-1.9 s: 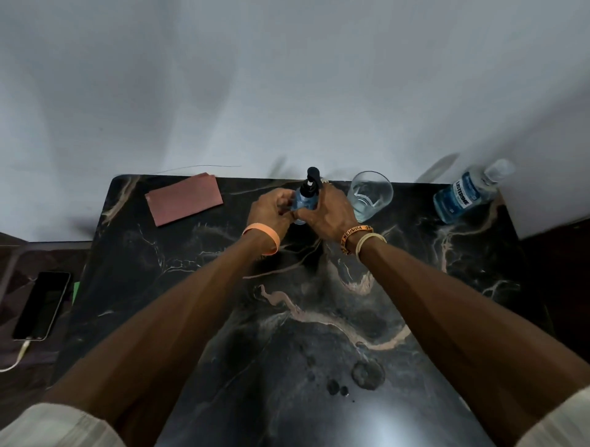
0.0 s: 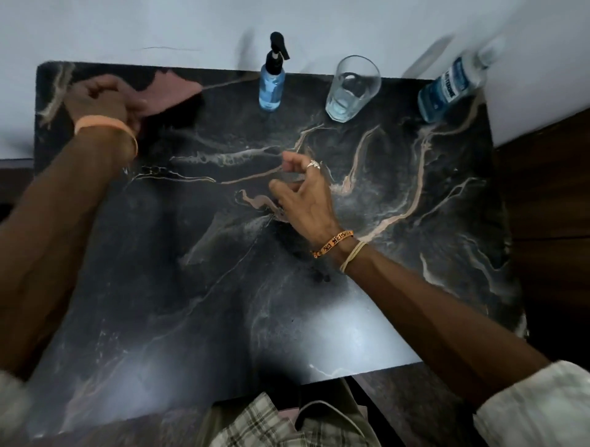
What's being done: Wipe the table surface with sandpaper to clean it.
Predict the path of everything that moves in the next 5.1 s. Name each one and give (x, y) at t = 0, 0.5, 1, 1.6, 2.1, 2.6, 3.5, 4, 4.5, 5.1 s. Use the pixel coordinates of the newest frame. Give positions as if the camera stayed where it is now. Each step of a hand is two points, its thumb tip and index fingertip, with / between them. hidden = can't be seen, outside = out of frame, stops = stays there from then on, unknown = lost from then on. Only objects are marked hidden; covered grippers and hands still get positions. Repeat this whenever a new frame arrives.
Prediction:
reddish-pink sandpaper sheet: hidden (370, 306) (474, 269) (397, 295) (380, 295) (365, 283) (323, 268) (326, 300) (339, 279) (366, 308)
right hand: (274, 184)/(284, 158) (370, 276)/(347, 279) (433, 268)/(428, 252) (383, 319)/(374, 292) (362, 321)/(350, 288) (357, 303)/(336, 270) (297, 298)/(298, 256) (289, 335)/(297, 299) (312, 299)/(326, 265) (328, 329)/(342, 300)

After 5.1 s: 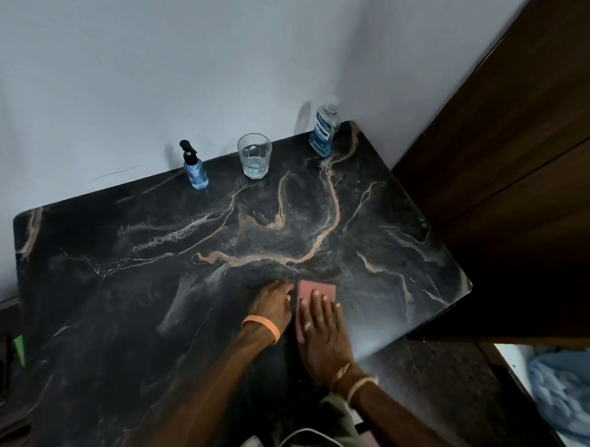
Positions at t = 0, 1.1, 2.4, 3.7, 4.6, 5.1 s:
reddish-pink sandpaper sheet: (316, 304) (261, 253) (163, 322) (171, 418) (276, 346) (362, 318)
left hand: (285, 293)/(291, 282) (221, 292)/(226, 281) (109, 312)/(100, 304) (108, 422)/(96, 414) (246, 350)/(237, 322) (271, 370)/(266, 325)
right hand: (299, 338)/(307, 311) (253, 279)/(254, 248) (184, 342)/(157, 338) (201, 437)/(173, 429) (273, 384)/(260, 353) (352, 338)/(348, 309)

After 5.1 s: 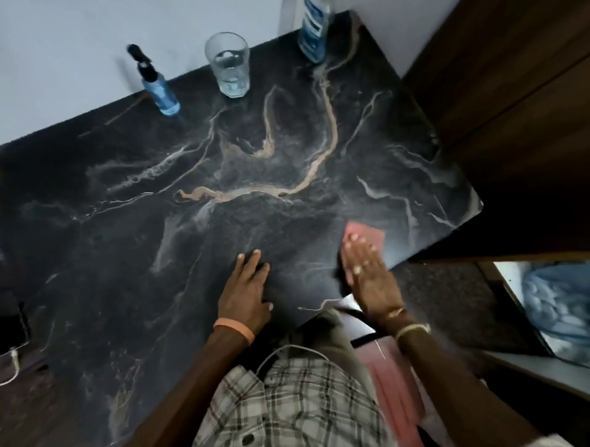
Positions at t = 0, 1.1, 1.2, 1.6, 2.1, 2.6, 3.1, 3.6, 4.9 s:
reddish-pink sandpaper sheet: (363, 247) (409, 231) (422, 192) (416, 152) (370, 69) (331, 97) (273, 122) (258, 158) (158, 260)
left hand: (271, 301)/(264, 260) (387, 227)/(385, 204) (390, 219)/(391, 197) (393, 194)/(387, 151) (387, 181)/(358, 128) (323, 153)/(318, 139) (256, 180)/(249, 171) (206, 213)/(198, 198) (126, 266)/(120, 258)
right hand: (352, 268)/(349, 239) (398, 260)/(392, 236) (419, 213)/(409, 193) (405, 175)/(402, 150) (357, 91)/(353, 67) (326, 122)/(316, 102) (274, 147)/(260, 129) (257, 181)/(247, 158) (172, 299)/(149, 285)

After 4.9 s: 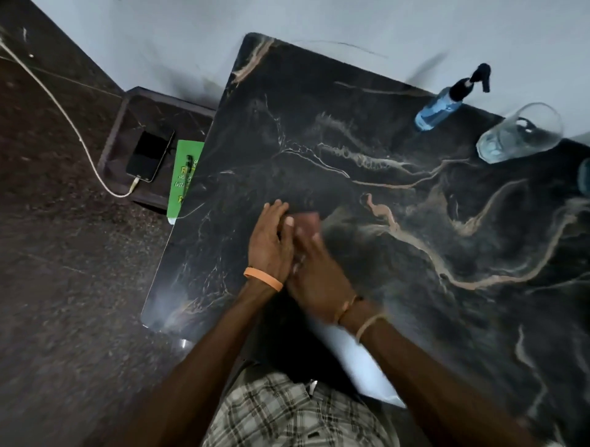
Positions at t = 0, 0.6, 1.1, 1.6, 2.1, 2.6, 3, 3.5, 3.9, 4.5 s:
reddish-pink sandpaper sheet: (305, 231) (380, 294) (488, 358) (522, 391) (561, 402) outside outside (589, 288) (490, 262) (325, 247)
left hand: (290, 220)/(286, 206) (379, 264)/(378, 250) (421, 314)/(416, 287) (438, 328)/(431, 296) (446, 330)/(435, 297) (558, 356)/(554, 329) (581, 341)/(573, 329) (541, 292)/(530, 281) (439, 262)/(435, 255) (315, 229)/(315, 219)
right hand: (288, 271)/(281, 243) (364, 333)/(358, 301) (462, 368)/(471, 341) (485, 386)/(505, 363) (524, 393)/(543, 374) (584, 373)/outside (577, 336)/outside (562, 301)/(570, 274) (460, 280)/(471, 253) (304, 288)/(302, 257)

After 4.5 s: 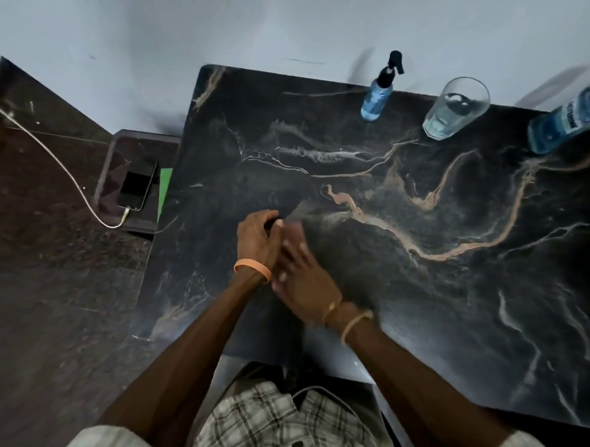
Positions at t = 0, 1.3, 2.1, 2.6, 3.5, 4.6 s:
reddish-pink sandpaper sheet: (292, 239) (476, 298) (327, 223) (428, 272) (552, 257) outside
left hand: (278, 222)/(278, 214) (394, 284)/(399, 271) (308, 231)/(310, 223) (419, 287)/(409, 268) (500, 250)/(512, 223) (584, 294)/outside
right hand: (277, 280)/(273, 252) (454, 326)/(467, 309) (344, 256)/(320, 237) (432, 300)/(410, 280) outside outside

